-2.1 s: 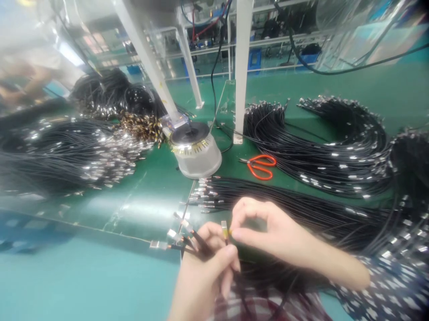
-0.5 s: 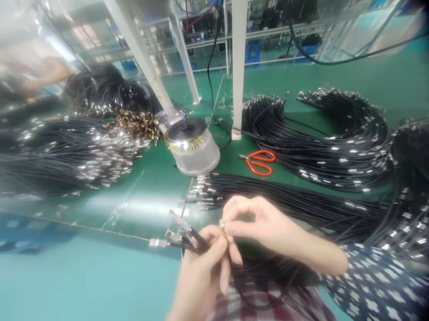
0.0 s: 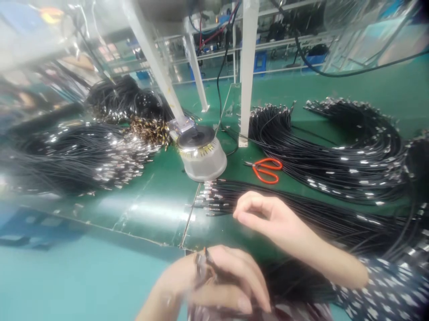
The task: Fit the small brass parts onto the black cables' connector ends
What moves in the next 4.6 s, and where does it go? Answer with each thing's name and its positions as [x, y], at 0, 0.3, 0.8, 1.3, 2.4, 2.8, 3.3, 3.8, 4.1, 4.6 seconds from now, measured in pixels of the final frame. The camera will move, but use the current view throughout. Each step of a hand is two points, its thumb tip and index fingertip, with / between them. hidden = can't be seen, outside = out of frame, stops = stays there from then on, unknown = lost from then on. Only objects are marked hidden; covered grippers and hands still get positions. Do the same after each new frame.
small bunch of black cables: [206, 241] [207, 238] [209, 234] [203, 254] [210, 251] [203, 252] [202, 255] [203, 256] [203, 257] [203, 263]
small brass-yellow piece: hidden hidden hidden hidden hidden [231, 214] [242, 241] [238, 239] stops
right hand: [236, 215]/[241, 224] [239, 213]/[242, 221] [240, 214]/[242, 220] [234, 207]/[232, 216] [231, 227]/[226, 227] [237, 228]/[235, 228] [240, 246]/[244, 223] [240, 245]/[243, 223] [241, 245]/[243, 223] [243, 246]/[244, 229]

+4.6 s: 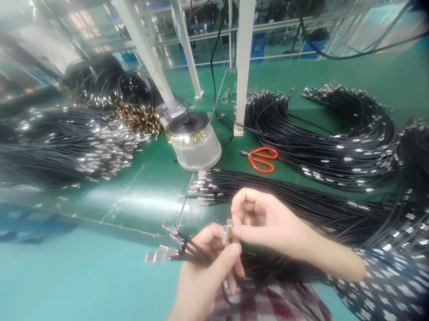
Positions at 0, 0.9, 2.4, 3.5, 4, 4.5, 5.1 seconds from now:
small bunch of black cables: [196, 253] [194, 243] [195, 241] [206, 219] [197, 220] [194, 234] [191, 244]
small brass-yellow piece: [231, 232] [226, 224] [225, 229] hidden hidden hidden hidden
left hand: [240, 240]/[232, 248] [231, 231]/[224, 240] [232, 230]/[233, 244] [210, 210]/[215, 212] [219, 215]/[221, 227] [229, 237]/[227, 237] [228, 230]/[229, 232]
right hand: [236, 235]/[238, 219] [228, 229]/[241, 208] [224, 225]/[236, 205] [224, 288]/[223, 294] [222, 242]/[231, 240] [215, 221]/[221, 228] [254, 164]/[251, 163]

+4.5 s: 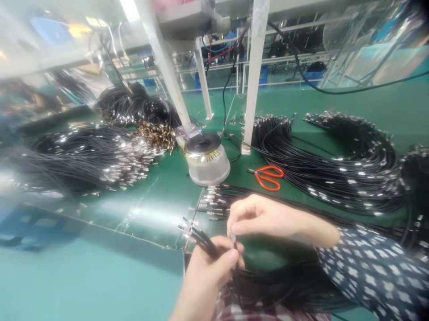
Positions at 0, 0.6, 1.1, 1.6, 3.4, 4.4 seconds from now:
orange-handled scissors: [267, 177] [263, 178] [266, 179] hidden hidden [286, 188]
small bunch of black cables: [208, 245] [203, 256] [224, 268] [231, 277] [256, 287] [252, 300]
left hand: [241, 250]/[238, 252] [239, 245]/[240, 247] [253, 265]/[258, 268] [263, 272]/[267, 270] [267, 295]/[277, 296] [275, 294]/[279, 298]
right hand: [229, 233]/[233, 240] [262, 182]/[259, 180] [271, 184]/[267, 178] unknown

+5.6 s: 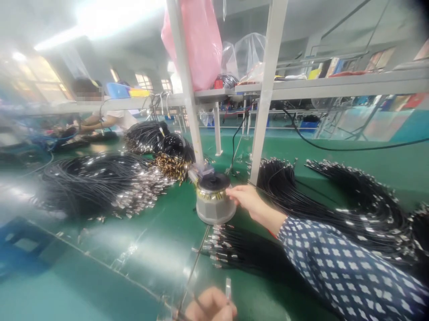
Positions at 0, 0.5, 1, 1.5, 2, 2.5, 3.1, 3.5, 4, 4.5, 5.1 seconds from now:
small brass-yellow piece: hidden hidden [226, 243] [243, 315] [240, 311] stops
right hand: [224, 191]/[225, 190] [222, 191]/[226, 191] [226, 249]/[231, 251] [245, 317]/outside [240, 310]/[252, 316] [242, 311]/[254, 316] [243, 311]/[252, 312] [244, 313]/[253, 314] [246, 315]/[254, 316] [244, 312]/[254, 312] [245, 307]/[253, 313]

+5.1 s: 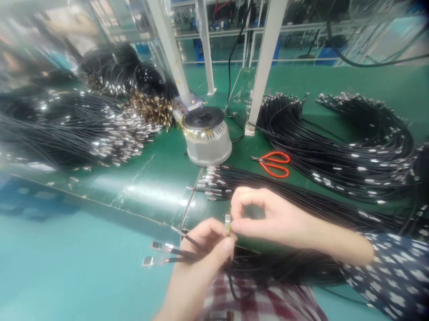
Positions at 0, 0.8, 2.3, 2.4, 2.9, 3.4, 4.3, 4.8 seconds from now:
small bunch of black cables: [190, 252] [189, 239] [190, 242] [190, 242] [194, 230] [204, 217] [208, 242] [205, 249]
small brass-yellow piece: [230, 229] [227, 225] [226, 224] [225, 226] [226, 217] hidden hidden hidden
small brass-yellow piece: hidden hidden hidden hidden hidden hidden [244, 194] [248, 223]
left hand: [237, 237]/[231, 245] [234, 231]/[224, 239] [230, 232]/[225, 244] [231, 232]/[227, 246] [230, 224]/[229, 239] [207, 221]/[218, 213] [242, 229]/[240, 232] [246, 234]/[242, 239]
right hand: [233, 228]/[241, 231] [235, 223]/[238, 227] [227, 221]/[234, 226] [223, 222]/[230, 224] [228, 201]/[226, 211] [235, 237]/[214, 207] [251, 197]/[247, 186] [249, 220]/[242, 205]

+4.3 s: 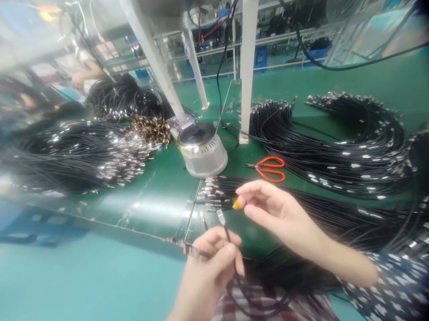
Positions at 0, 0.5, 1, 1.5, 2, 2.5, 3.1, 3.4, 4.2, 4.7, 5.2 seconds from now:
small bunch of black cables: [206, 255] [204, 262] [206, 269] [206, 271] [207, 272] [205, 266] [199, 259] [197, 258] [198, 256] stops
small brass-yellow piece: [237, 204] [243, 233] [242, 236] [242, 236] [242, 235] [240, 244] [230, 234] [228, 236] [226, 235] [224, 237] [226, 241]
left hand: [238, 239]/[237, 242] [243, 244]/[241, 249] [244, 252]/[246, 253] [246, 254]/[248, 256] [246, 256]/[247, 257] [240, 250]/[241, 264] [230, 236]/[229, 248] [226, 234]/[224, 244] [230, 238]/[227, 249] [234, 243]/[224, 254] [235, 243]/[237, 255]
right hand: [244, 207]/[239, 196] [244, 229]/[236, 216] [244, 237]/[235, 212] [245, 237]/[240, 215] [245, 237]/[238, 218] [246, 246]/[239, 244] [234, 215]/[234, 223] [231, 230]/[232, 230] [225, 232]/[236, 242] [223, 235]/[231, 239] [220, 234]/[226, 243]

